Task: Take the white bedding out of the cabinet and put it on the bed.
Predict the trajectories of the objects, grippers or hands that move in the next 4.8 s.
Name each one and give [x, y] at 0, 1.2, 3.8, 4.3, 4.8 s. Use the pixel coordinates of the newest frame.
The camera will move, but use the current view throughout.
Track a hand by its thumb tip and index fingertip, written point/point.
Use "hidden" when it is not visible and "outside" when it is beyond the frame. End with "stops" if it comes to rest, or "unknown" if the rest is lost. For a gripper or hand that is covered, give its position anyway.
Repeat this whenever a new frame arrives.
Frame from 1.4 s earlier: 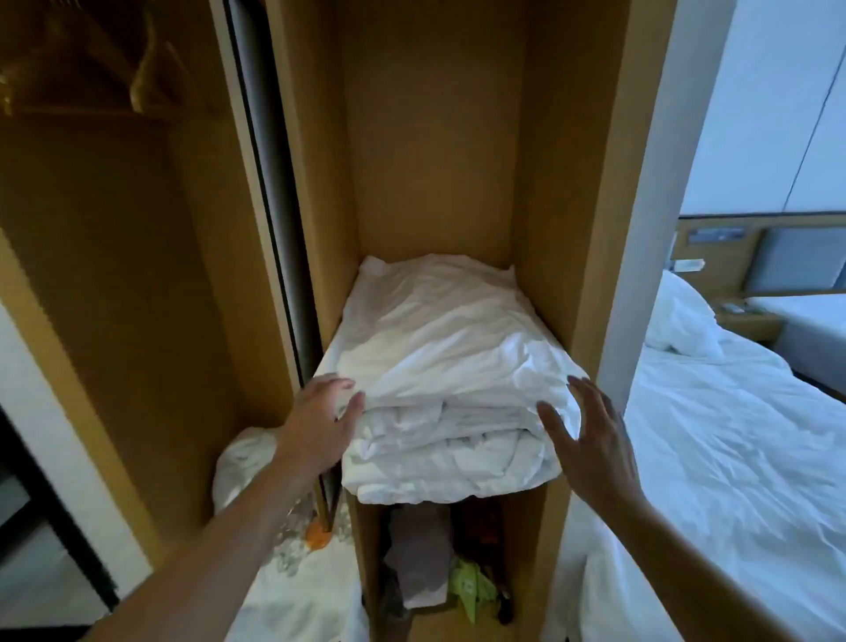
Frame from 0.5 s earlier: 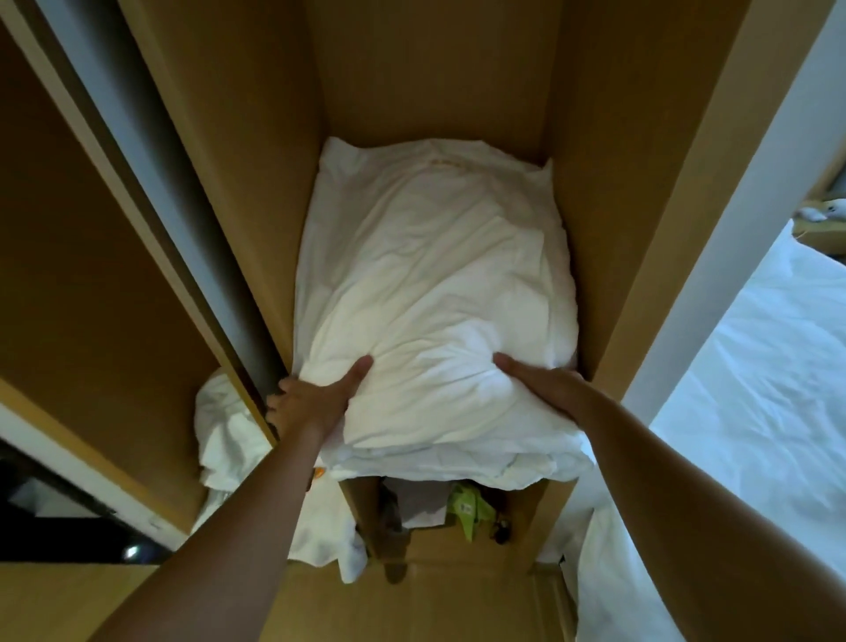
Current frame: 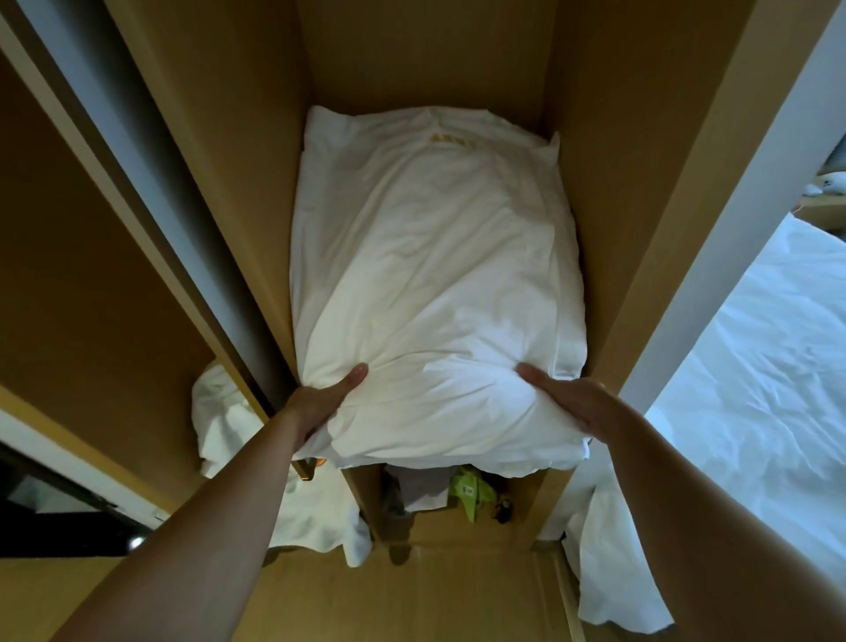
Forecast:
white duvet cover with gold logo: [439, 291] [371, 380] hidden outside outside
folded white duvet: [496, 469] [333, 638] hidden outside outside
left hand: [364, 364]/[326, 388] [301, 463]/[312, 461] unknown
right hand: [517, 366]/[554, 390] [478, 517]/[540, 519] unknown

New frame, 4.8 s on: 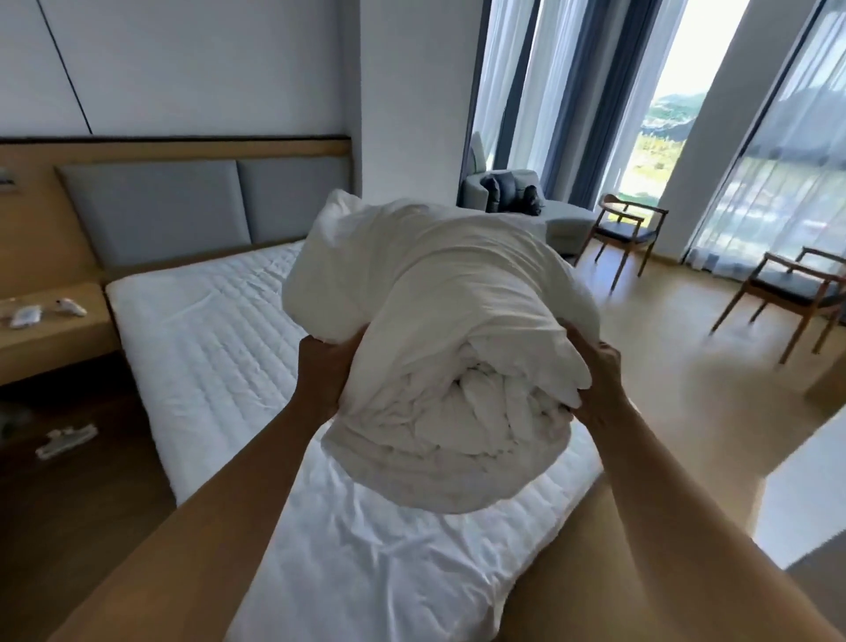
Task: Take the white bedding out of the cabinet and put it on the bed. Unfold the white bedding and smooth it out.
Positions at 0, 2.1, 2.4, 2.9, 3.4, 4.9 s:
white duvet cover with gold logo: [436, 271] [430, 371] [431, 362] [427, 351] [438, 350] [505, 302]
folded white duvet: [449, 430] [261, 568] [320, 448] stops
left hand: [373, 330]/[358, 343] [404, 337]/[371, 325] [383, 337]/[369, 347] [386, 359]/[358, 398] [390, 368]/[362, 389] [452, 334]/[402, 341]
right hand: [552, 325]/[553, 339] [456, 430]/[461, 443] [478, 399]/[497, 412] [450, 319]/[468, 305] [462, 321]/[484, 315] [543, 238]/[550, 239]

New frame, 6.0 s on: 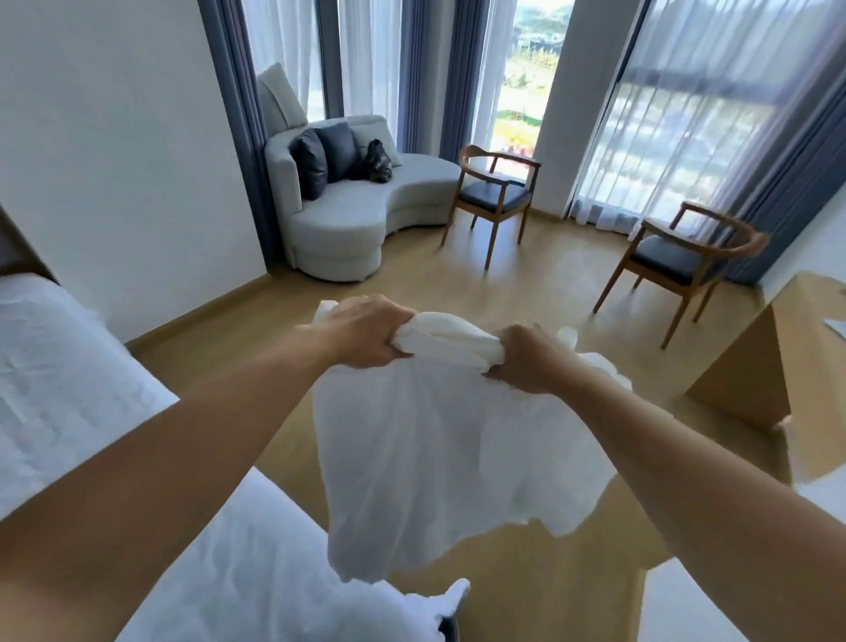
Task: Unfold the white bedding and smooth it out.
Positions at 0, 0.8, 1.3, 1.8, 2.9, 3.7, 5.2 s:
white duvet cover with gold logo: [449, 437] [460, 262] [330, 223] [165, 200] outside outside outside
left hand: [412, 352]/[407, 345] [366, 218]/[357, 207] [354, 220]/[313, 215] [174, 192]/[173, 212] outside outside outside
right hand: [487, 369]/[496, 356] [421, 226]/[429, 225] [295, 193]/[303, 198] [116, 170]/[129, 176] outside outside outside

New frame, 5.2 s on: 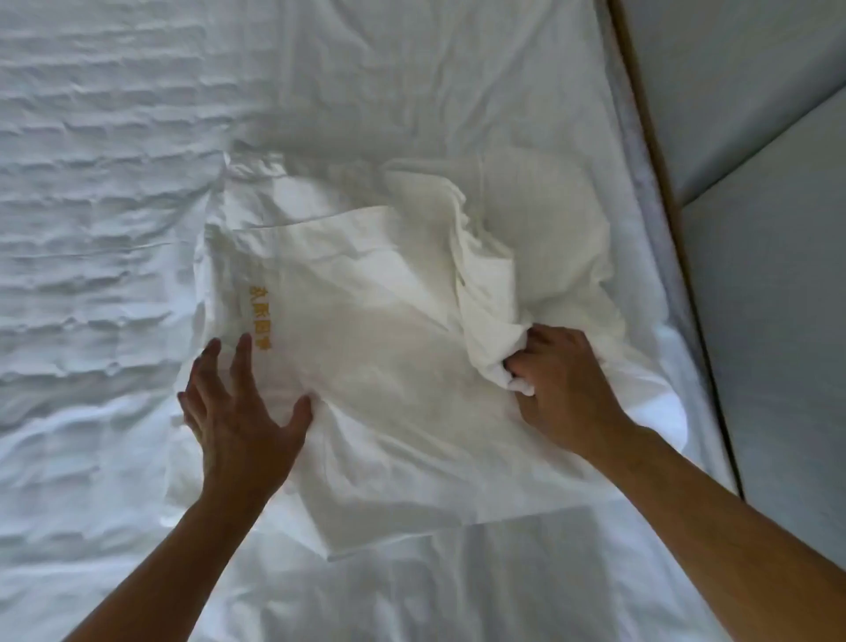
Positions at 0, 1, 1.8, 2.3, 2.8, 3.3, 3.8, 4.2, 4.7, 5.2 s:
white duvet cover with gold logo: [416, 351] [417, 460] [268, 51] [419, 53] [422, 94] [433, 189] [502, 298] [493, 282] [452, 319] [379, 360]
left hand: [313, 397]/[241, 337] [283, 300]/[267, 268] outside [340, 33]/outside [281, 198]/[295, 209] [343, 353]/[354, 347] [312, 509]/[281, 485] [279, 570]/[300, 540] outside/[285, 595] outside
right hand: [528, 380]/[517, 379] [560, 576]/[563, 469] [426, 359]/[468, 272] [520, 194]/[536, 258] [679, 248]/[668, 248] [605, 389]/[613, 382] [582, 492]/[615, 497] [400, 528]/[417, 498] [496, 549]/[485, 562] outside

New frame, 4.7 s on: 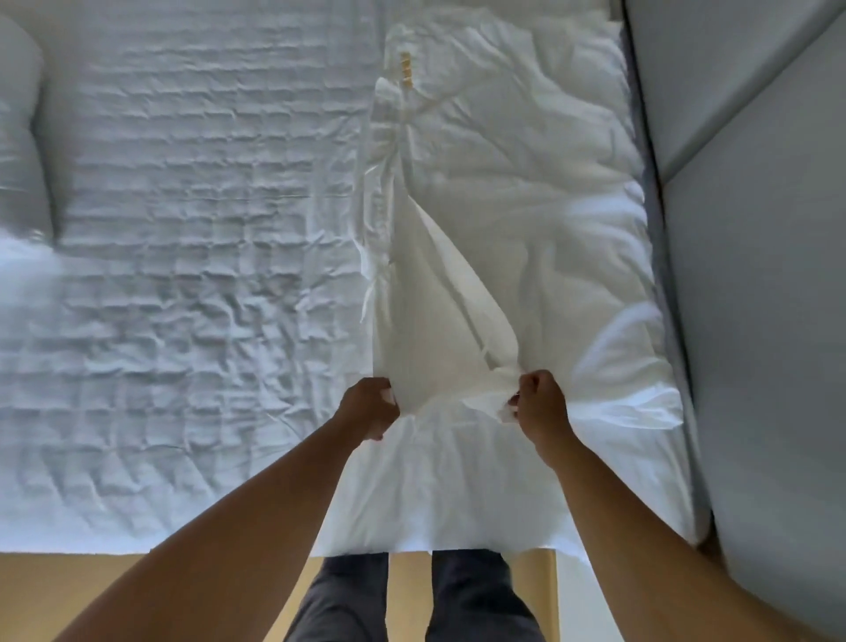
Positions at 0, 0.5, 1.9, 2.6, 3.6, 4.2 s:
white duvet cover with gold logo: [509, 232] [483, 225] [511, 191] [509, 165] [626, 128] [598, 117]
left hand: [382, 413]/[398, 392] [362, 401]/[377, 403] [515, 368]/[488, 354] [529, 272]/[520, 295] [606, 246]/[573, 297] outside
right hand: [525, 378]/[518, 385] [559, 413]/[550, 419] [605, 176]/[583, 214] [633, 115]/[638, 137] [630, 179]/[652, 168] [553, 126]/[569, 142]

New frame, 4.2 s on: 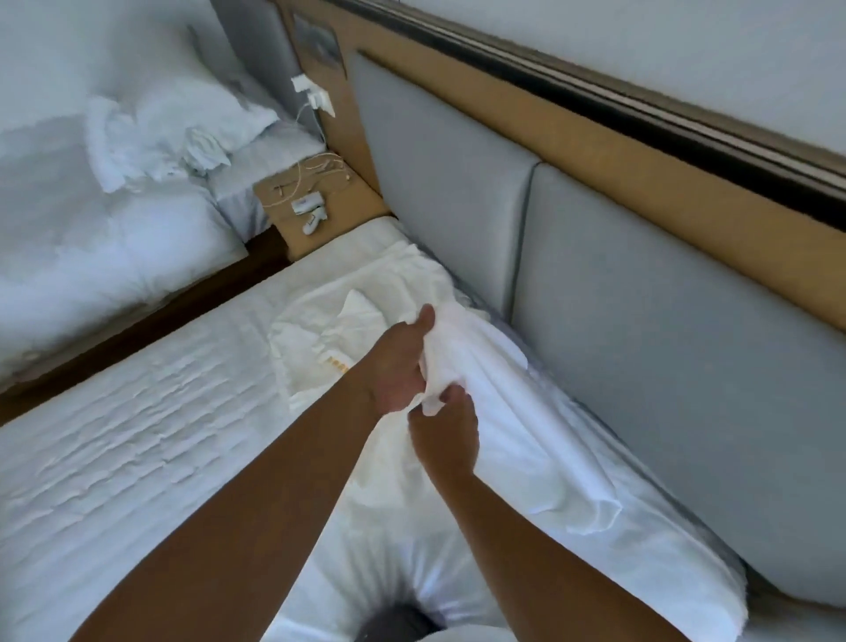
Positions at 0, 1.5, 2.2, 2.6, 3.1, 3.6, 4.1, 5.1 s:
white duvet cover with gold logo: [443, 390] [398, 388] [401, 359] [404, 363] [406, 374] [387, 376] [399, 392] [402, 300]
left hand: [433, 304]/[452, 321] [396, 243]/[392, 279] [365, 146]/[378, 181] [356, 162]/[376, 186] [391, 368]/[385, 330] [335, 431]/[336, 390] [411, 258]/[418, 259] [340, 156]/[294, 111]
right hand: [421, 401]/[436, 396] [503, 412]/[502, 399] [506, 311]/[500, 323] [509, 243]/[493, 255] [534, 184]/[534, 221] [489, 210]/[501, 230] [469, 326]/[482, 311] [571, 30]/[559, 36]

